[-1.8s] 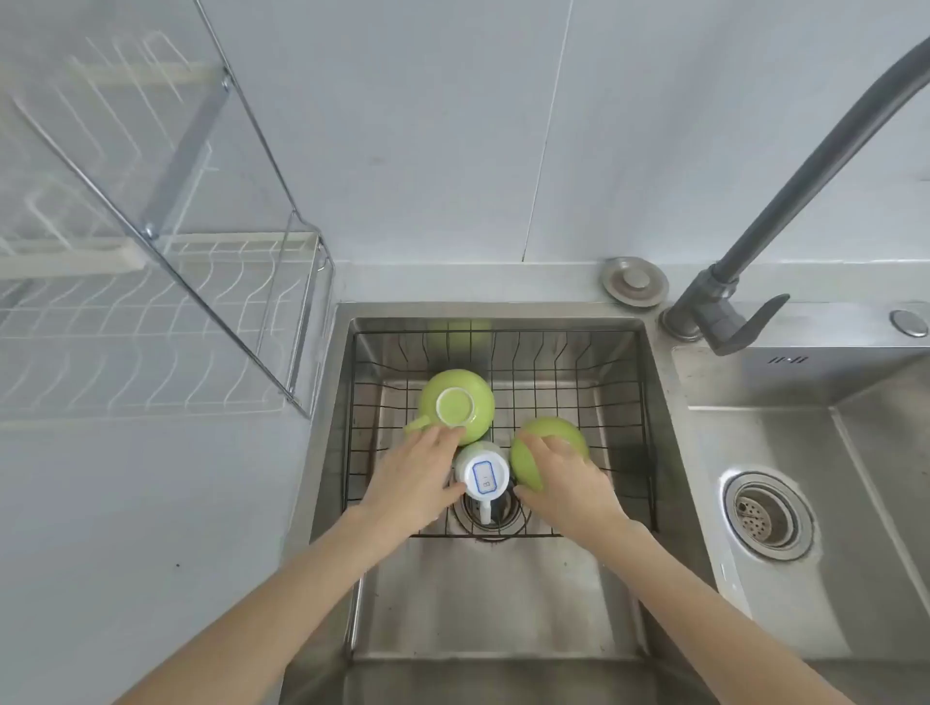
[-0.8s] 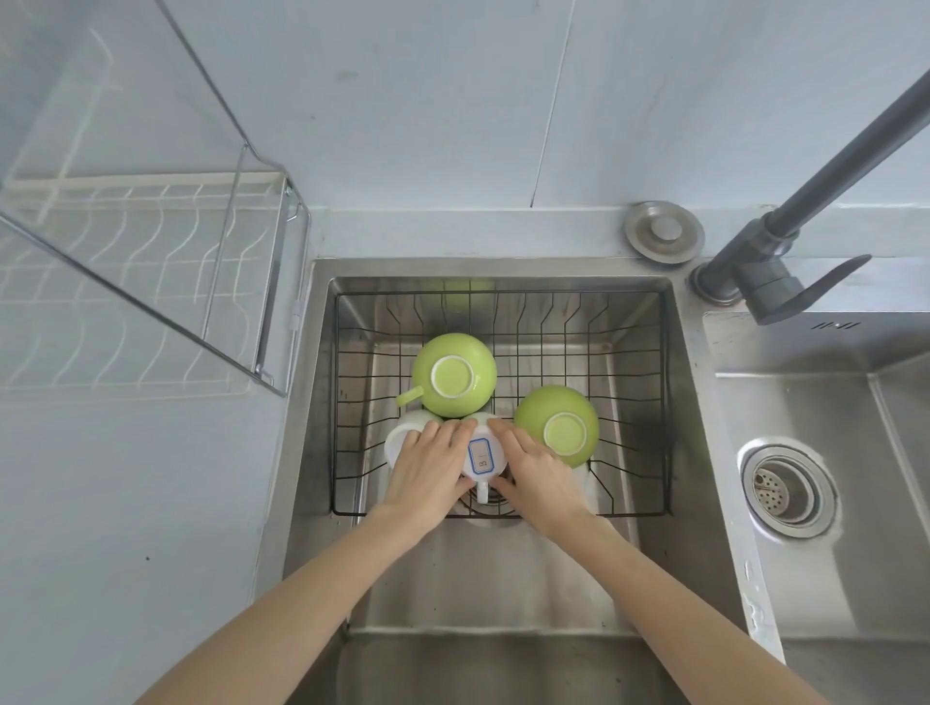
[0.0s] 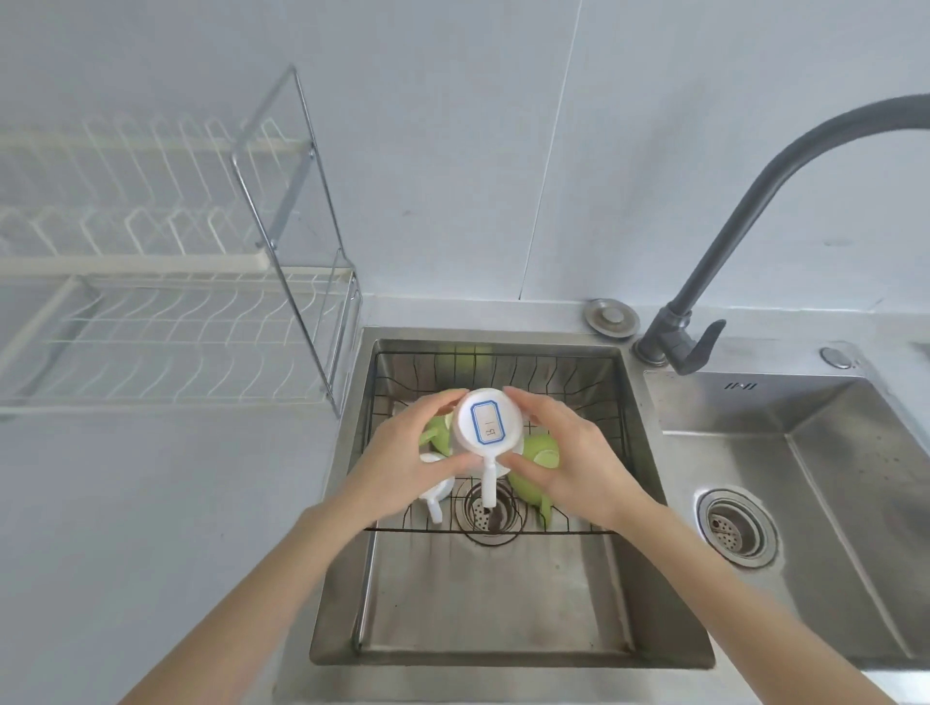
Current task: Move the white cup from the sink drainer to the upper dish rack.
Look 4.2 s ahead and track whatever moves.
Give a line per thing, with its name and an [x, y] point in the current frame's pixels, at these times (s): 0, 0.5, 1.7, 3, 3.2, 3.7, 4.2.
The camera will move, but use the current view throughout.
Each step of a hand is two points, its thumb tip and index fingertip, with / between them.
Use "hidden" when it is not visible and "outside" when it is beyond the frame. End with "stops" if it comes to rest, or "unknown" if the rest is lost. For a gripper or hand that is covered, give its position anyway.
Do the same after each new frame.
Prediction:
white cup with blue label: [488, 427] [367, 360] [124, 129] [191, 195] stops
left hand: [483, 460]/[478, 390] [343, 376]/[327, 270] [139, 163]/[122, 72] [174, 203]/[179, 122] [144, 139]/[152, 68] [261, 157]/[253, 21] [405, 341]/[407, 250]
right hand: [497, 457]/[500, 387] [381, 359]/[376, 259] [129, 156]/[129, 59] [198, 176]/[188, 104] [177, 131]/[166, 49] [349, 180]/[335, 54] [476, 358]/[468, 271]

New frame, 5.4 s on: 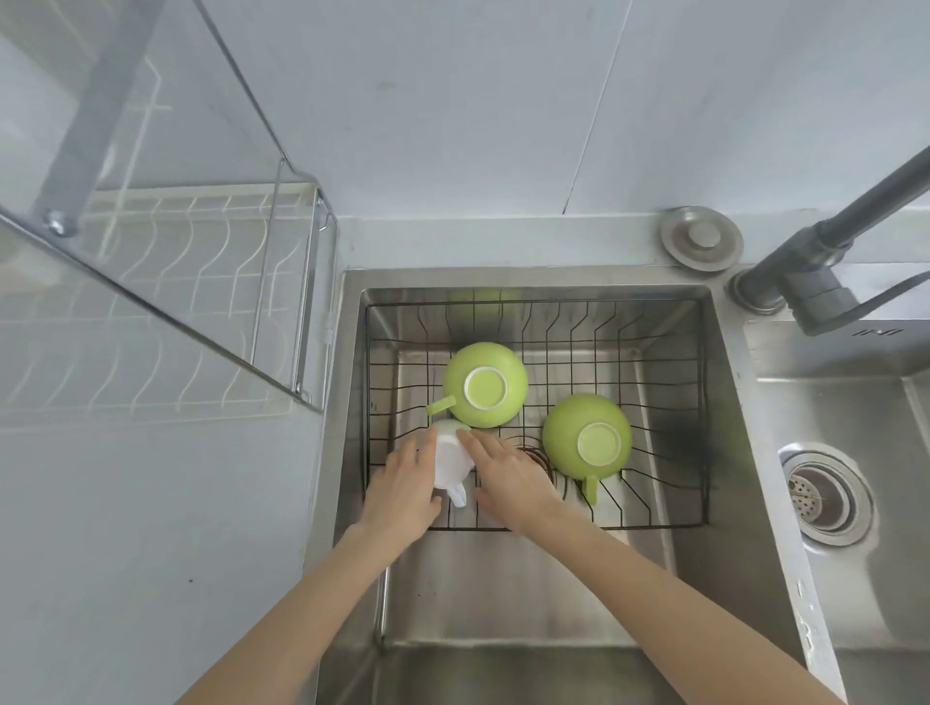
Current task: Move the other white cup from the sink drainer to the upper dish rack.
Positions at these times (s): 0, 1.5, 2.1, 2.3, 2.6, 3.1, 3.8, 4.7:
plain white cup: [450, 455] outside hidden hidden hidden outside outside outside
left hand: [438, 488]/[433, 421] outside unknown
right hand: [480, 481]/[460, 422] outside/[228, 523] unknown

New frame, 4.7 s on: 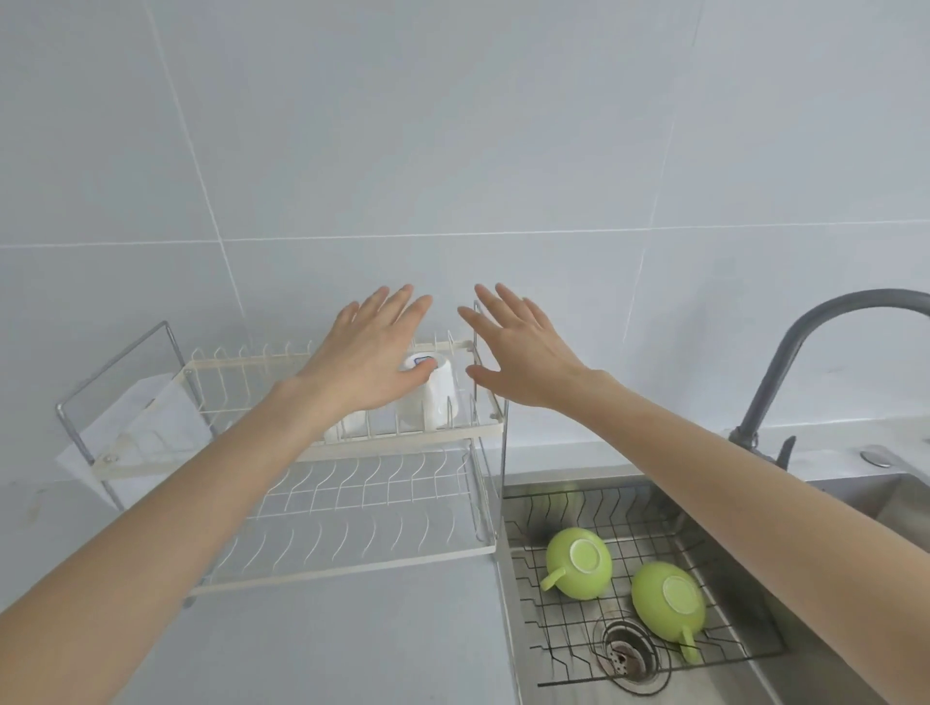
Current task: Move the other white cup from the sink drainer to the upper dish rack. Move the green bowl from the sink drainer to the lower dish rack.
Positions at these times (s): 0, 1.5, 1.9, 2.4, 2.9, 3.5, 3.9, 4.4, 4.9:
green bowl with handle: [668, 600] [668, 600] [668, 600] [666, 596] [675, 579] [647, 589] [575, 598] [447, 588] [418, 506]
left hand: [441, 353]/[433, 285] [677, 552]/[652, 492] [674, 586]/[637, 544] [672, 602]/[642, 593] [675, 582]/[650, 573] [659, 628]/[615, 566] [576, 654]/[526, 570] [442, 637]/[404, 562] [411, 541]/[388, 493]
right hand: [473, 362]/[466, 299] [695, 546]/[679, 495] [688, 590]/[683, 557] [679, 585]/[682, 569] [682, 565]/[687, 547] [659, 567]/[661, 547] [583, 577]/[595, 540] [429, 608]/[471, 523] [405, 509]/[443, 463]

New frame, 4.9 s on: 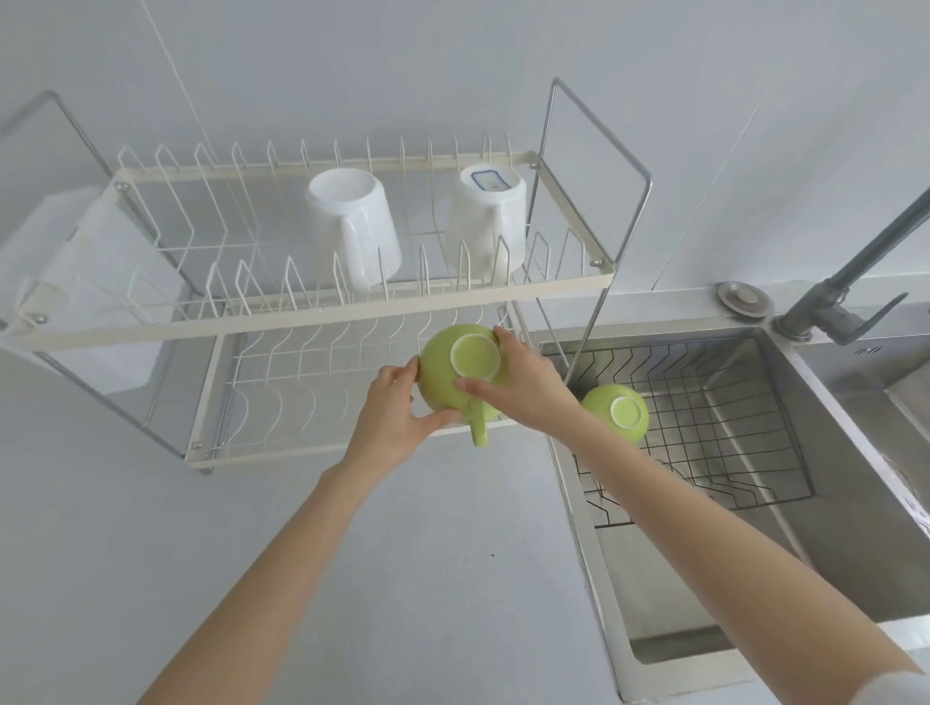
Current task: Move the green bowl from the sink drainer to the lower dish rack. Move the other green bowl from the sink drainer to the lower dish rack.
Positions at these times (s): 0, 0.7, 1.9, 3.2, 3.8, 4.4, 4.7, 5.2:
green bowl with handle: [616, 413] [616, 413] [616, 413] [625, 409] [616, 419] [667, 429] [679, 441] [580, 472]
left hand: [461, 411]/[425, 356] [466, 396]/[437, 368] [589, 478]/[571, 418] [635, 414]/[605, 388] [625, 415]/[600, 389] [674, 446]/[641, 399] [673, 475]/[643, 408] [576, 527]/[535, 445]
right hand: [456, 378]/[494, 321] [459, 365]/[488, 320] [621, 491]/[623, 421] [653, 427]/[650, 414] [632, 423]/[635, 427] [694, 422]/[682, 418] [708, 432]/[691, 421] [611, 458]/[614, 421]

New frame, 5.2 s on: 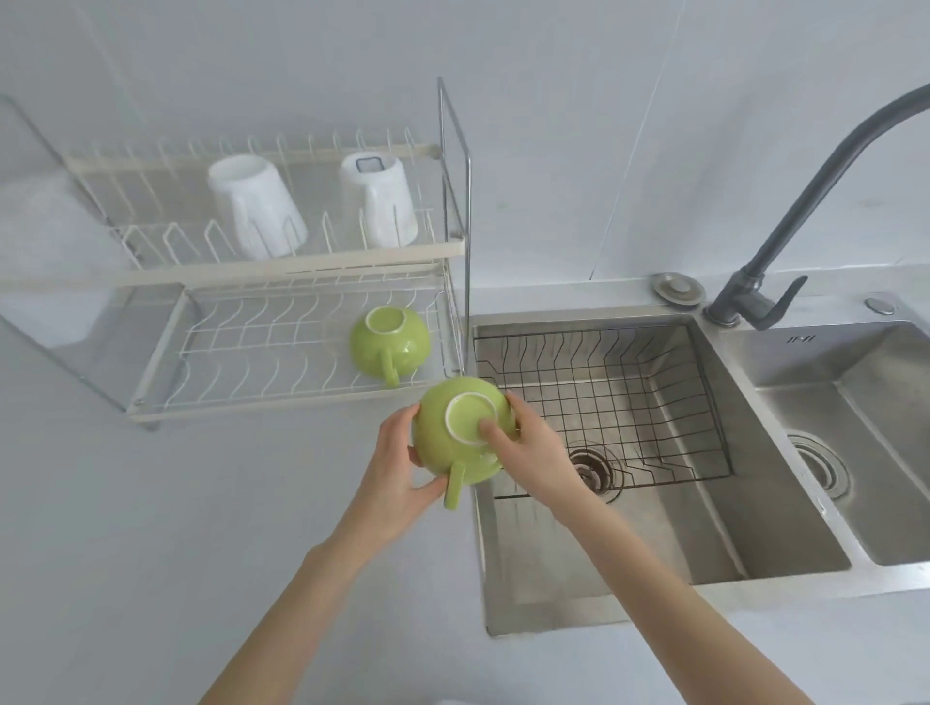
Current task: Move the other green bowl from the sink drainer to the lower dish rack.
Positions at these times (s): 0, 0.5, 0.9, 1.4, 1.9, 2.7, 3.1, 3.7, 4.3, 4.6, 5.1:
plain white cup: [256, 206] [256, 206] [256, 206] [256, 206] [256, 206] [256, 206] [256, 206] [256, 206] [256, 206] [256, 206] [272, 218]
green bowl with handle: [464, 429] [340, 414] [275, 352] [268, 352] [272, 349] [316, 348] [317, 348] [299, 350] stops
left hand: [453, 477]/[422, 403] [330, 458]/[297, 381] [268, 388]/[234, 330] [262, 380]/[234, 340] [249, 371]/[230, 325] [320, 354]/[296, 307] [322, 356]/[299, 307] [298, 351]/[279, 305] [198, 264]/[219, 233] [162, 118]/[186, 110] [271, 193]/[264, 154]
right hand: [480, 412]/[499, 385] [323, 431]/[379, 366] [255, 362]/[312, 313] [252, 354]/[298, 318] [292, 342]/[313, 304] [375, 345]/[398, 300] [377, 346]/[399, 299] [372, 353]/[389, 295] [327, 282]/[334, 239] [330, 160]/[331, 145] [357, 187]/[359, 149]

